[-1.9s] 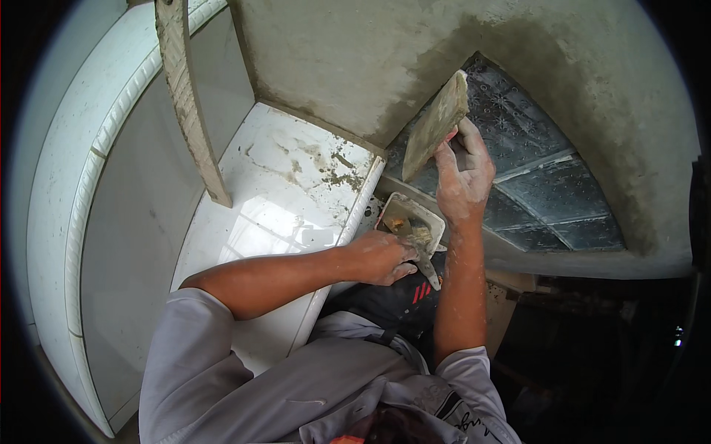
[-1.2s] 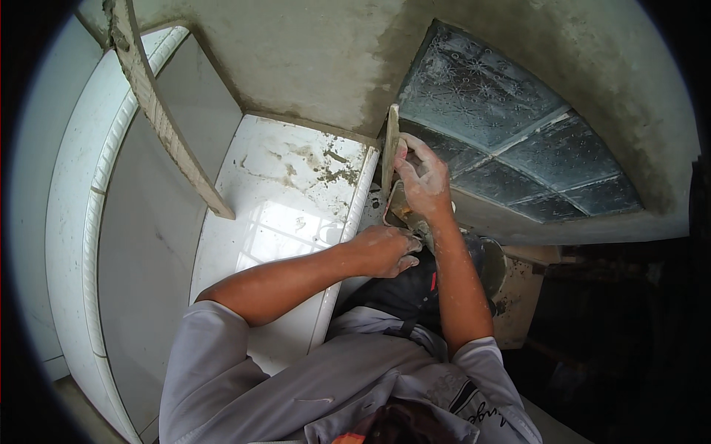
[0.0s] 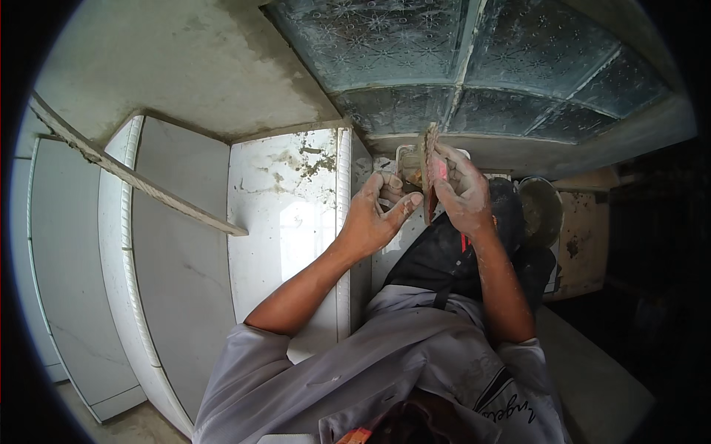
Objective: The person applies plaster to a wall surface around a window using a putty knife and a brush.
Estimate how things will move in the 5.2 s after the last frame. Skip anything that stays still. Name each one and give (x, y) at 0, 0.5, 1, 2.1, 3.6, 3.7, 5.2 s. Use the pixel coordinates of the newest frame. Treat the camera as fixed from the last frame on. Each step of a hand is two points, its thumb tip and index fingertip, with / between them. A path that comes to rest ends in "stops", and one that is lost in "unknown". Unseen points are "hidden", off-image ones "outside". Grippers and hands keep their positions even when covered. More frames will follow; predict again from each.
small red-backed plastering float: (431, 172) (395, 195) (382, 214) (413, 212) (347, 220) (339, 224) (328, 238)
rusty putty knife with gray handle: (416, 181) (416, 181) (439, 192) (542, 219) (484, 186) (465, 173) (247, 102)
left hand: (414, 198)/(405, 187) (384, 198)/(382, 171) (368, 194)/(379, 179) (415, 193)/(411, 210) (305, 197)/(356, 185) (299, 202)/(349, 187) (289, 206)/(321, 187)
right hand: (432, 182)/(430, 150) (449, 212)/(457, 192) (446, 214)/(454, 193) (541, 215)/(543, 218) (513, 218)/(483, 184) (480, 224)/(458, 176) (206, 124)/(221, 119)

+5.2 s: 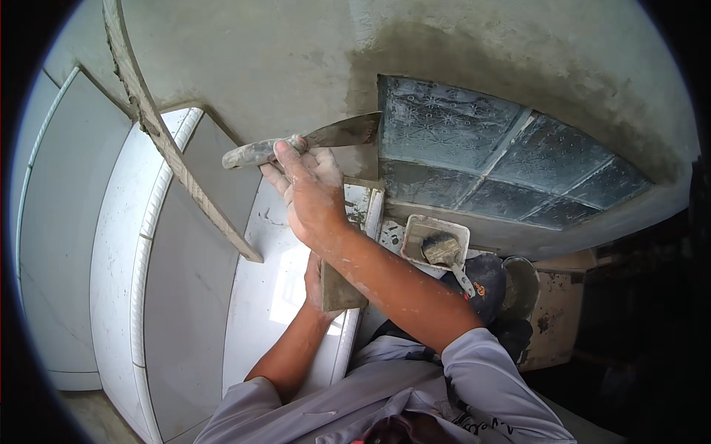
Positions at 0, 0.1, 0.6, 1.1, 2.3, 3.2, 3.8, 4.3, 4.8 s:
small red-backed plastering float: (342, 282) (342, 281) (342, 281) (345, 285) (311, 263) (300, 265) (324, 274) stops
rusty putty knife with gray handle: (308, 140) (307, 133) (311, 123) (325, 168) (348, 176) (309, 138) (409, 202) (413, 188) (393, 180)
left hand: (313, 245)/(345, 235) (314, 245)/(347, 235) (316, 245)/(348, 236) (316, 245)/(350, 235) (276, 241)/(315, 224) (265, 247)/(306, 228) (295, 245)/(352, 246) (300, 242)/(356, 242) (303, 242)/(359, 244)
right hand: (274, 147)/(285, 148) (283, 131)/(291, 133) (286, 122)/(299, 123) (295, 191)/(312, 171) (341, 188)/(334, 177) (293, 139)/(288, 134) (375, 219)/(383, 194) (404, 168)/(406, 141) (383, 159)/(392, 130)

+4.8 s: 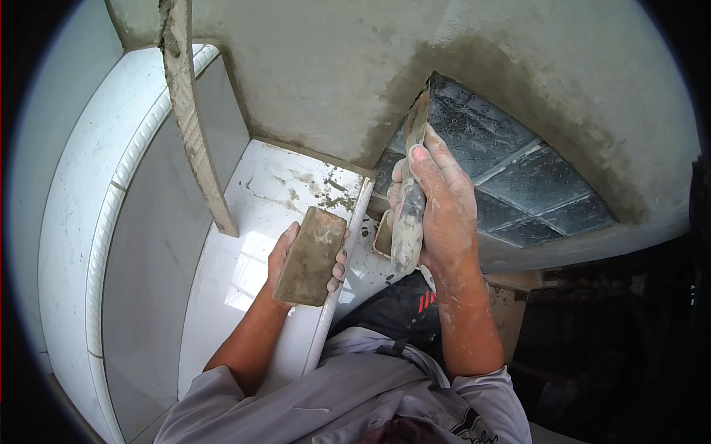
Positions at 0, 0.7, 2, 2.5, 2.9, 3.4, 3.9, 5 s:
small red-backed plastering float: (311, 256) (310, 257) (327, 201) (337, 110) (375, 92) (355, 77) (364, 78) (367, 78)
rusty putty knife with gray handle: (413, 172) (421, 170) (419, 244) (433, 266) (430, 261) (425, 203) (428, 168) (428, 166)
left hand: (288, 220)/(346, 230) (287, 220)/(345, 230) (340, 194)/(319, 163) (350, 119)/(322, 88) (379, 113)/(368, 80) (359, 90)/(347, 64) (369, 94)/(354, 65) (372, 94)/(357, 65)
right hand: (416, 149)/(417, 124) (426, 150)/(424, 124) (419, 244)/(430, 216) (431, 268)/(444, 244) (427, 267)/(440, 242) (433, 205)/(429, 170) (431, 158)/(425, 128) (431, 155)/(424, 126)

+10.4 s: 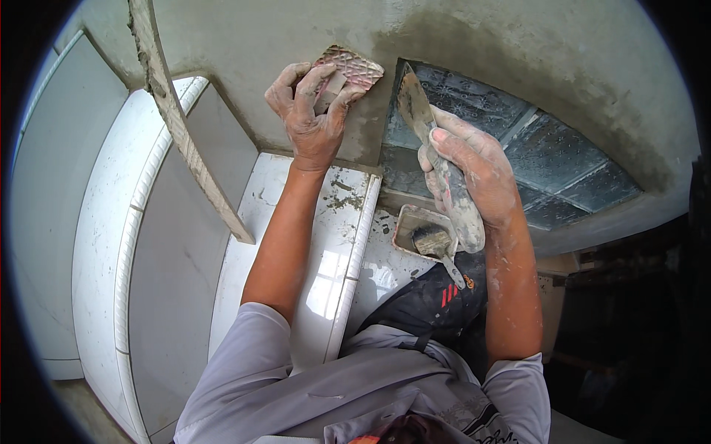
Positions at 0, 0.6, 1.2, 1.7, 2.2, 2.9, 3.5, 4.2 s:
rusty putty knife with gray handle: (435, 148) (435, 161) (433, 168) (424, 182) (423, 183) (423, 180) stops
right hand: (436, 133)/(419, 113) (432, 144)/(414, 127) (429, 155)/(412, 138) (423, 172)/(409, 155) (425, 178)/(412, 162) (429, 177)/(414, 158) (431, 170)/(416, 151) (426, 166)/(413, 147)

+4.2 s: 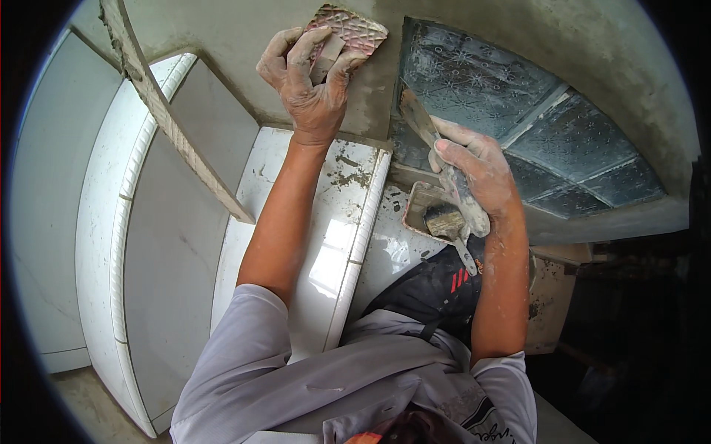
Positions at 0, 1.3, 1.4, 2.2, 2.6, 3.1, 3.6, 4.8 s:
small red-backed plastering float: (343, 40) (343, 46) (343, 47) (342, 49) (334, 46) (297, 92) (522, 260) (616, 262)
rusty putty knife with gray handle: (440, 154) (426, 179) (427, 180) (432, 177) (430, 174) (505, 244) (543, 281) (606, 348)
left hand: (357, 55)/(326, 32) (358, 52)/(328, 27) (357, 51)/(327, 27) (346, 50)/(324, 29) (355, 51)/(324, 27) (284, 88)/(273, 41) (521, 251)/(526, 256) (621, 267)/(608, 265)
right hand: (440, 143)/(426, 121) (425, 171)/(416, 153) (425, 171)/(415, 153) (427, 167)/(421, 150) (423, 167)/(418, 150) (509, 256)/(502, 223) (536, 297)/(546, 275) (606, 339)/(602, 337)

